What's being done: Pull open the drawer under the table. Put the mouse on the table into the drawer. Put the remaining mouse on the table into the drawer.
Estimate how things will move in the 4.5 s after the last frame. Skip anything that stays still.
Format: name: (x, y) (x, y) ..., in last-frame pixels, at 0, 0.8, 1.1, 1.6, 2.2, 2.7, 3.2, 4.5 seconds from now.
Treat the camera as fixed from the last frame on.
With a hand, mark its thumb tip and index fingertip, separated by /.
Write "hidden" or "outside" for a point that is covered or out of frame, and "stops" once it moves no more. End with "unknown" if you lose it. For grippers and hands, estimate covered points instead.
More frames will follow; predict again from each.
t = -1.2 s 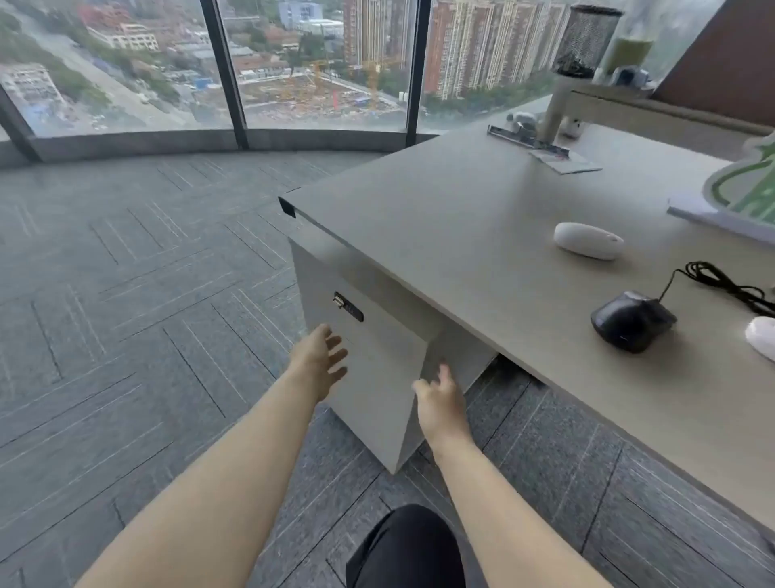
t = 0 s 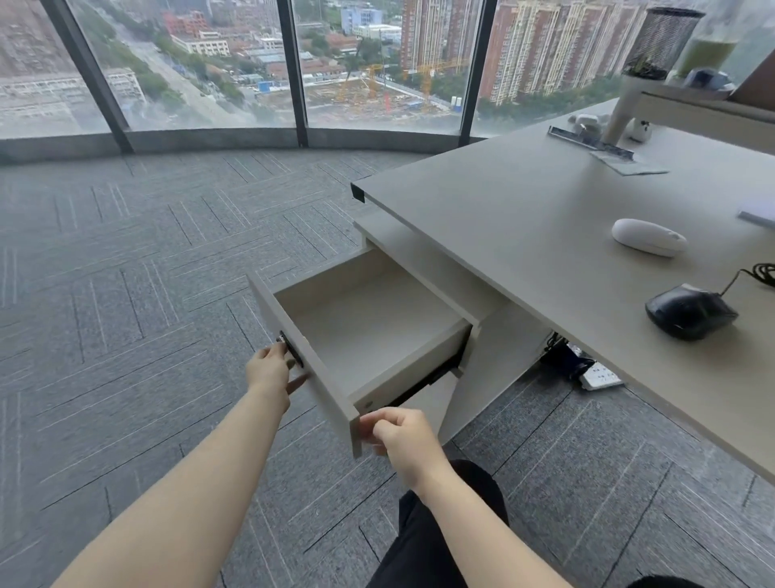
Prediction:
light wooden drawer: (363, 333) (341, 339) stops
white wireless mouse: (649, 236) (649, 236) (649, 236) (658, 236) (574, 240) (307, 243) (313, 327) hidden
black wired mouse: (690, 312) (690, 312) (690, 312) (697, 316) (689, 297) (542, 194) (377, 317) (391, 338)
left hand: (284, 344)/(288, 343) (218, 329)/(223, 315) (491, 267)/(499, 246) (660, 263)/(658, 220) (586, 251)/(569, 222) (319, 252)/(303, 229) (325, 334)/(306, 323) outside
right hand: (376, 431)/(352, 430) (427, 389)/(405, 377) (677, 297)/(677, 269) (665, 317)/(672, 305) (667, 318)/(674, 280) (513, 206)/(519, 169) (370, 325)/(368, 318) outside

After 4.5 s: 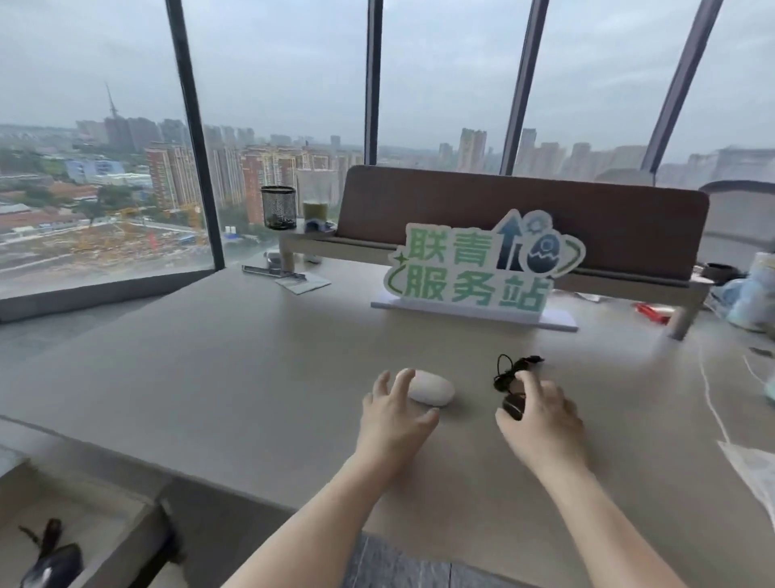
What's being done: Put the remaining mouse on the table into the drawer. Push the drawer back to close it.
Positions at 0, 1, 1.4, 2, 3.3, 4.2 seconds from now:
light wooden drawer: (67, 533) (67, 533) (67, 533) (67, 533) outside (49, 511)
pinkish white wireless mouse: (425, 388) (171, 398) outside outside outside hidden
long black wired mouse: (523, 409) (345, 346) (5, 486) outside outside hidden
left hand: (434, 411)/(415, 370) (182, 415)/(172, 373) outside outside outside (37, 527)/(62, 512)
right hand: (504, 414)/(520, 382) (339, 350)/(350, 316) (8, 497)/(16, 460) outside outside (117, 551)/(177, 520)

